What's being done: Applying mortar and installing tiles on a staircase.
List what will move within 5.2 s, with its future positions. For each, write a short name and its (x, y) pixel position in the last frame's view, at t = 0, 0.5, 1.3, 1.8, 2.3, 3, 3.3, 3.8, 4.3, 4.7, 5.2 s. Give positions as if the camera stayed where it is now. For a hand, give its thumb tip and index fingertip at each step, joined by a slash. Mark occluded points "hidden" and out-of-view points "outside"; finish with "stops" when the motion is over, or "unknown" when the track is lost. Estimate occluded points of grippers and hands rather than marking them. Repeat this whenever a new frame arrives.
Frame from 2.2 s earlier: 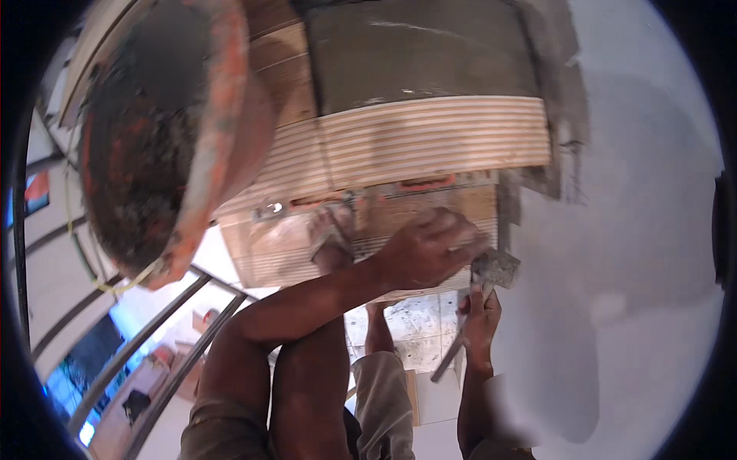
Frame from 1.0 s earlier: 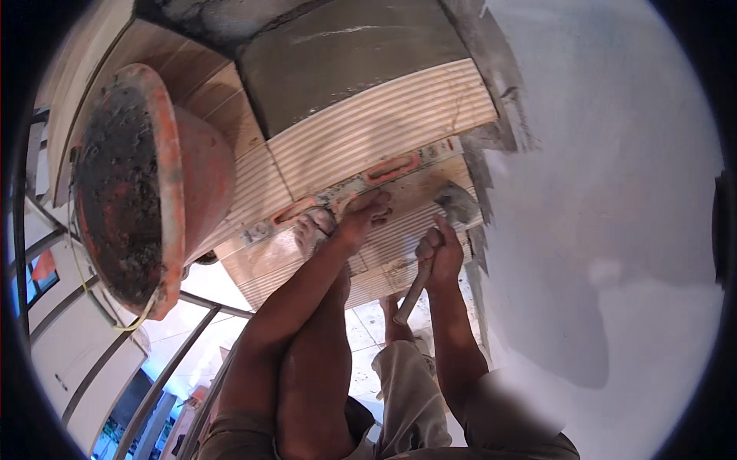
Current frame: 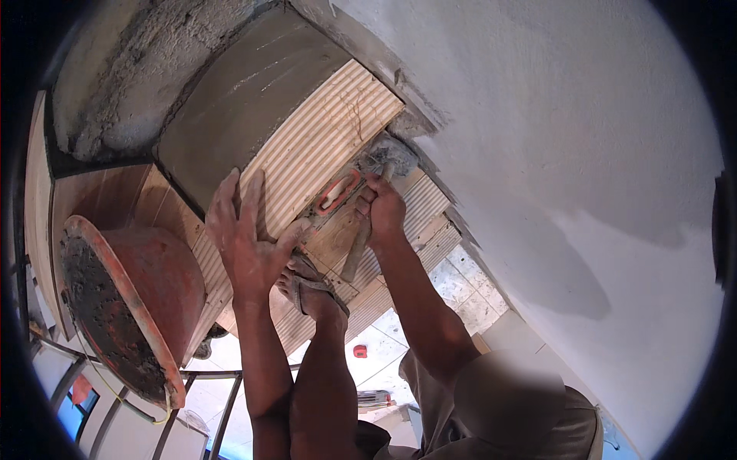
rubber mallet with wooden handle: (383, 179) (381, 183) (382, 178) (379, 179) (381, 183) (385, 184) (400, 214) (408, 216) (380, 237) (371, 232) (321, 272)
right hand: (375, 178)/(368, 176) (371, 177)/(366, 175) (368, 178)/(364, 175) (364, 175)/(359, 176) (366, 183)/(363, 180) (367, 192)/(365, 184) (387, 223)/(385, 214) (398, 214)/(392, 212) (370, 242)/(366, 235) (348, 239)/(352, 229) (306, 284)/(304, 273)

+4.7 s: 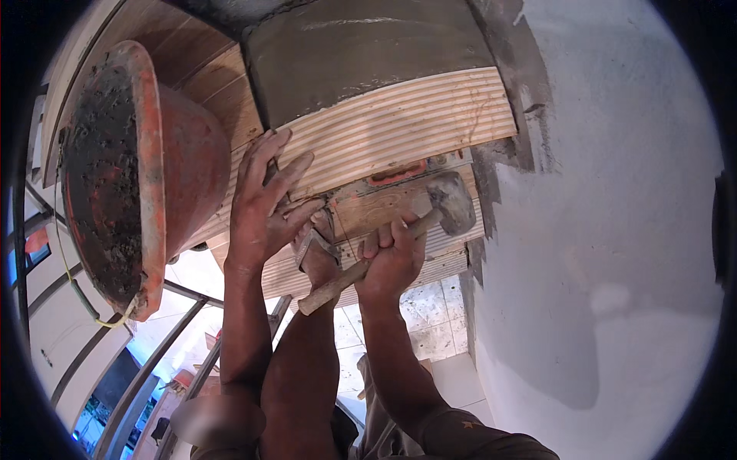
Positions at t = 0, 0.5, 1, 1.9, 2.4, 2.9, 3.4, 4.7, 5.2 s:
rubber mallet with wooden handle: (421, 225) (355, 239) (353, 238) (409, 233) (402, 234) (369, 236) (370, 232) (429, 208) (443, 198)
left hand: (313, 206)/(311, 156) (306, 207)/(307, 162) (308, 202)/(293, 153) (306, 198)/(287, 148) (305, 201)/(287, 148) (306, 199)/(284, 140) (305, 201)/(283, 142) (305, 202)/(285, 145) (306, 203)/(288, 144)
right hand: (397, 220)/(404, 213) (334, 244)/(336, 232) (334, 243)/(334, 231) (386, 232)/(391, 224) (382, 228)/(386, 225) (361, 218)/(354, 214) (355, 222)/(352, 223) (401, 210)/(407, 200) (418, 203)/(424, 189)

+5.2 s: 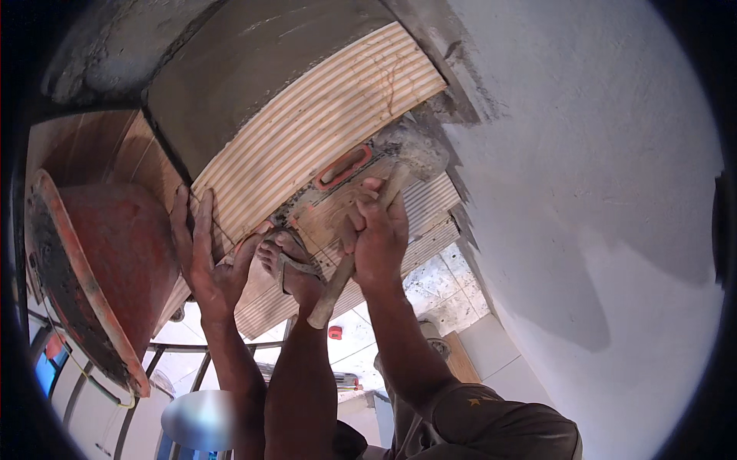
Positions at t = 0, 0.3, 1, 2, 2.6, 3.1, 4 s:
rubber mallet with wooden handle: (393, 184) (419, 186) (467, 194) (386, 223) (393, 235) (390, 234) (417, 219)
left hand: (256, 237)/(213, 190) (243, 237)/(204, 198) (325, 186)/(304, 130) (341, 169)/(320, 125) (340, 169)/(322, 127) (340, 175)/(325, 130) (307, 200)/(274, 141)
right hand: (367, 198)/(370, 181) (395, 195)/(395, 178) (444, 212)/(437, 200) (403, 197)/(374, 206) (400, 210)/(369, 214) (401, 222)/(375, 234) (408, 230)/(396, 229)

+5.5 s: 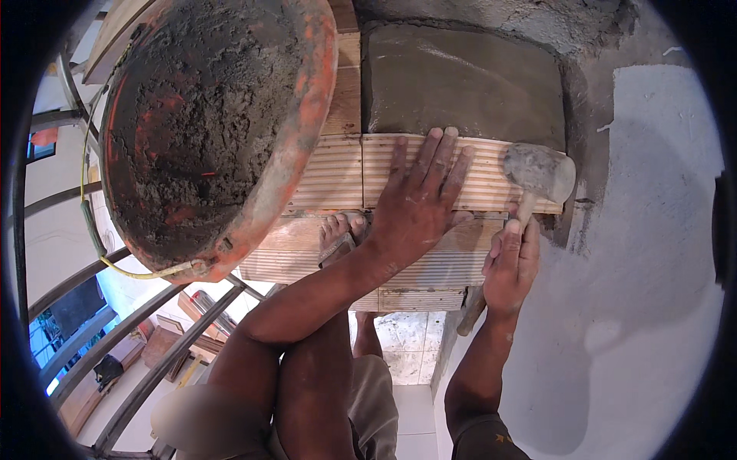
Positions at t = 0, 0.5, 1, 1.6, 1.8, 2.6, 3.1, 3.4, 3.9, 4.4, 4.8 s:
rubber mallet with wooden handle: (526, 207) (528, 213) (529, 226) (511, 221) (534, 223) (535, 213) (544, 213) (543, 226) (546, 249) (533, 275) (462, 279)
right hand: (518, 226)/(510, 207) (518, 229)/(509, 208) (512, 244)/(506, 222) (474, 243)/(486, 225) (479, 233)/(491, 211) (505, 234)/(513, 212) (520, 229)/(521, 217) (508, 240)/(518, 222) (493, 251)/(502, 237) (474, 272)/(484, 262) (437, 270)/(430, 276)

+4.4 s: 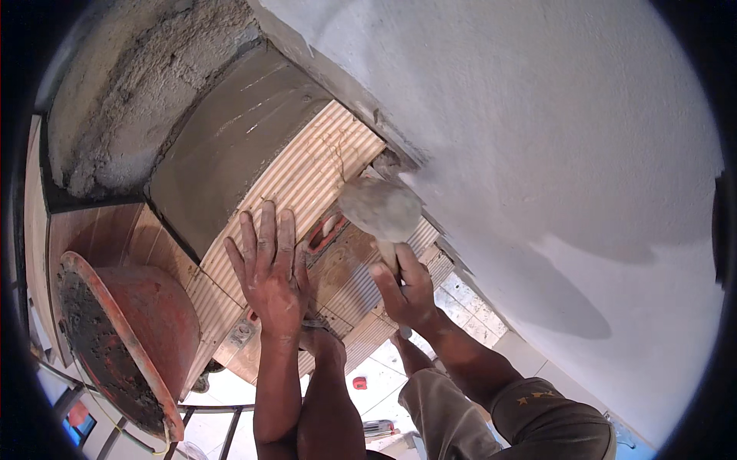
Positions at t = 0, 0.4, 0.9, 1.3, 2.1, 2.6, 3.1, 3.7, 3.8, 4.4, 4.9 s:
rubber mallet with wooden handle: (386, 239) (390, 269) (379, 269) stops
left hand: (296, 249)/(285, 213) (308, 254)/(290, 222) (303, 333)/(271, 315) (279, 355)/(238, 339) (358, 421)/(350, 412) (379, 413)/(361, 407) (354, 439)/(358, 436) (392, 447)/(397, 448) (389, 448)/(395, 450) (388, 440)/(397, 444) (406, 450)/(415, 453)
right hand: (371, 268)/(376, 249) (380, 272)/(381, 281) (374, 274)/(380, 281) (439, 316)/(445, 315) (486, 324)/(491, 325) (498, 321)/(504, 316) (485, 350)/(492, 348) (450, 369)/(460, 362) (449, 367)/(458, 359) (471, 320)/(477, 313) (435, 329)/(436, 324)

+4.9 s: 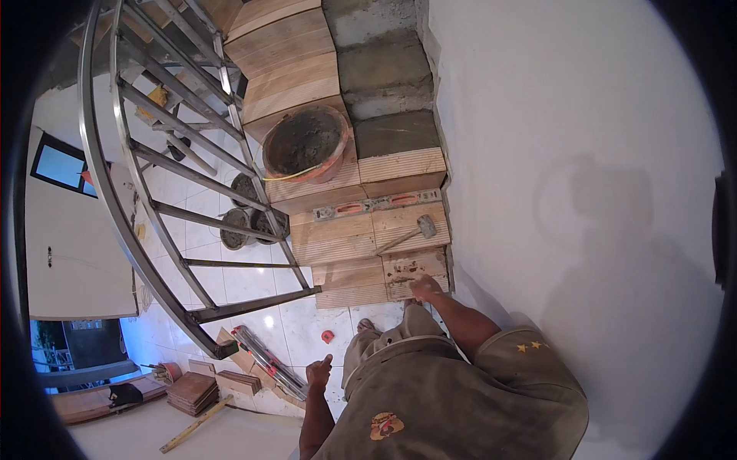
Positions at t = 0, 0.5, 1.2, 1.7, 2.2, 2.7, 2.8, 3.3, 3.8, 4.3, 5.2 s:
left hand: (330, 354)/(330, 367) (332, 362)/(334, 376) (317, 347)/(319, 358) (314, 355)/(309, 366) (300, 341)/(297, 352) (307, 336)/(305, 346) (307, 329)/(306, 339) (304, 254)/(304, 253) (368, 207)/(369, 195) (362, 197)/(363, 185) (362, 192)/(362, 181)
right hand: (414, 291)/(417, 292) (423, 296)/(424, 299) (423, 304)/(425, 305) (422, 310)/(427, 311) (417, 331)/(422, 337) (427, 329)/(431, 335) (432, 329)/(435, 335) (435, 300)/(439, 310) (436, 201)/(441, 195) (436, 180)/(434, 156) (443, 176)/(440, 166)

